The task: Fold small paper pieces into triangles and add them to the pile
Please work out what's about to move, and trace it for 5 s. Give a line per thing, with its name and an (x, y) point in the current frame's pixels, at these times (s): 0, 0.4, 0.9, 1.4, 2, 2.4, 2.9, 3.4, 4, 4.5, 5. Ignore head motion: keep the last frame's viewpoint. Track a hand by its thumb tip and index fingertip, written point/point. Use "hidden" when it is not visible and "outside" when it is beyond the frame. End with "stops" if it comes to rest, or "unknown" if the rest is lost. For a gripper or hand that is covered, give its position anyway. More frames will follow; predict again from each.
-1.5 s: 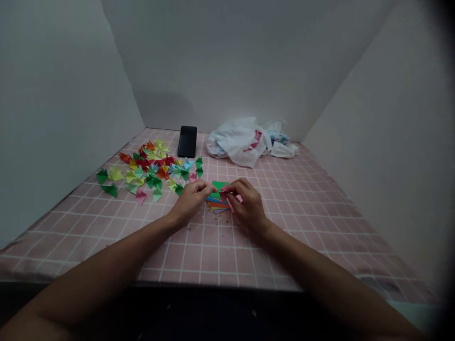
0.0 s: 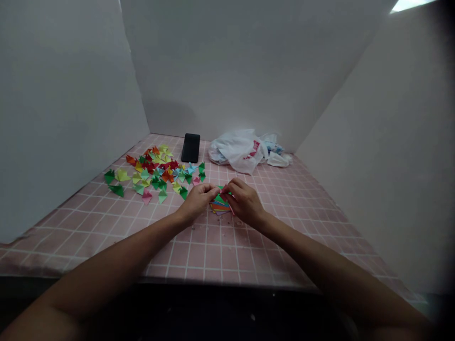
small folded pink paper piece: (221, 190) (217, 189) (211, 188) (214, 178) (211, 175) (208, 172) (212, 168) (212, 168) (209, 173) stops
left hand: (225, 188)/(220, 196) (221, 188)/(216, 195) (214, 181)/(210, 189) (218, 190)/(219, 193) (222, 196)/(224, 200) (223, 197)/(224, 201) (224, 199)/(226, 203) (223, 197)/(224, 200) (226, 203)/(228, 207) stops
right hand: (223, 192)/(223, 196) (220, 191)/(220, 196) (216, 187)/(216, 190) (216, 174)/(214, 176) (212, 175)/(211, 177) (211, 173)/(210, 175) (238, 154)/(237, 157) (220, 169)/(217, 169) (209, 175)/(208, 176) (208, 172)/(206, 173) (206, 175)/(204, 172)

